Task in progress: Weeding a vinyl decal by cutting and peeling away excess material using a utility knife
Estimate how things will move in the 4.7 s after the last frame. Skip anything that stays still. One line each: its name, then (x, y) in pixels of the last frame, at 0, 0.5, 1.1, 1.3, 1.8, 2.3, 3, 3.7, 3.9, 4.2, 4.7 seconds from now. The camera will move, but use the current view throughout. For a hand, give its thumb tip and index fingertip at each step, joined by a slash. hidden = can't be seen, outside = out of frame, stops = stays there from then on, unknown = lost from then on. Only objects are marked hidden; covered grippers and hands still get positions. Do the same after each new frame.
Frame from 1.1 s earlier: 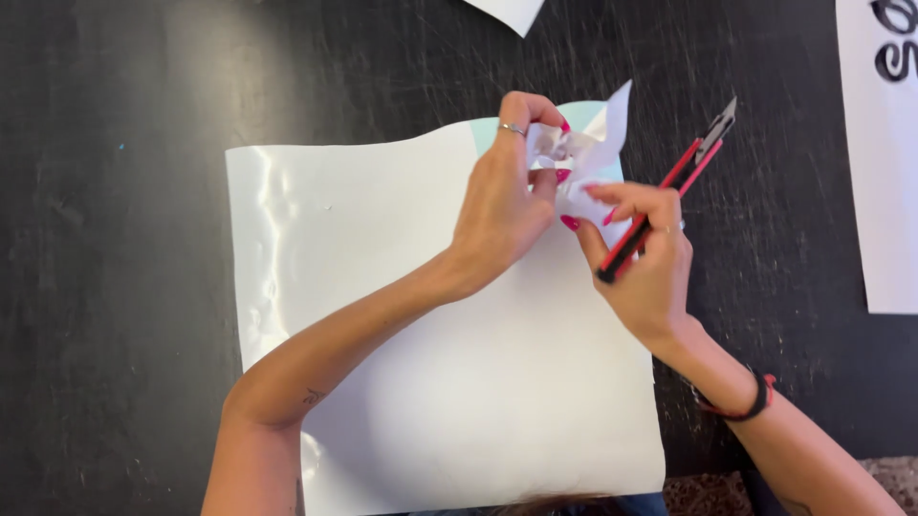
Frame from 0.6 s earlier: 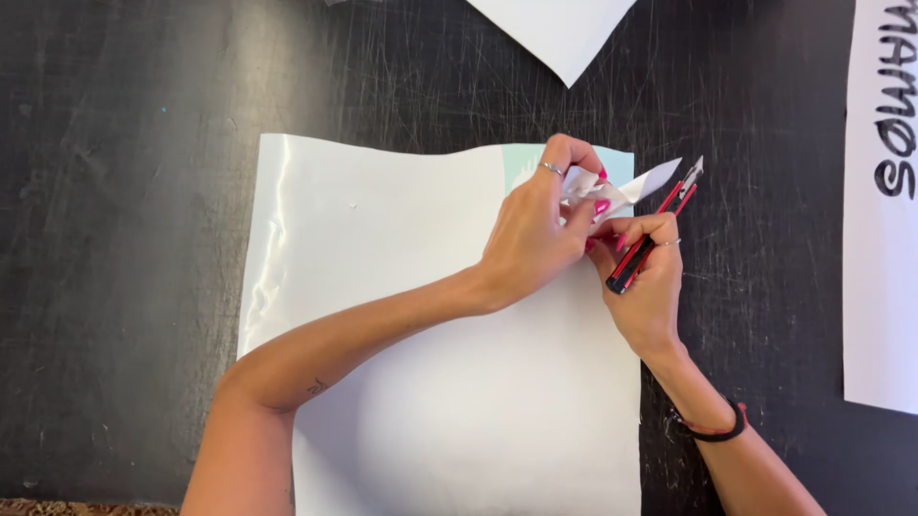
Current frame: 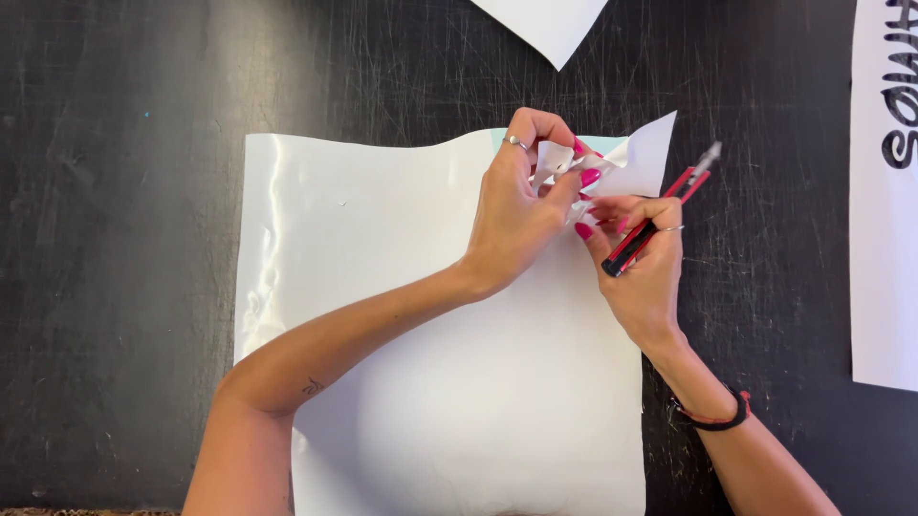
red and black utility knife: (663, 209) (647, 206) (640, 209) (641, 209) (644, 206) (643, 210) (652, 211) (619, 216) (621, 219) (641, 236) (609, 258)
crumpled white vinyl scrap: (605, 169) (610, 174) (611, 176) (602, 174) (578, 159) (570, 159) (558, 141) (547, 169) (539, 169) (536, 174) (530, 174)
left hand: (579, 172)/(567, 146) (579, 181)/(574, 157) (580, 184)/(571, 157) (577, 181)/(567, 156) (559, 171)/(539, 150) (556, 163)/(527, 151) (540, 149)/(508, 147) (525, 176)/(503, 166) (516, 179)/(501, 167) (514, 182)/(499, 177) (505, 187)/(504, 171)
right hand: (579, 221)/(626, 222) (562, 235)/(615, 227) (560, 239)/(608, 233) (563, 235)/(608, 239) (563, 236)/(602, 249) (566, 234)/(602, 249) (579, 235)/(606, 245) (576, 254)/(557, 212) (566, 245)/(564, 219) (578, 242)/(581, 267) (566, 273)/(576, 301)

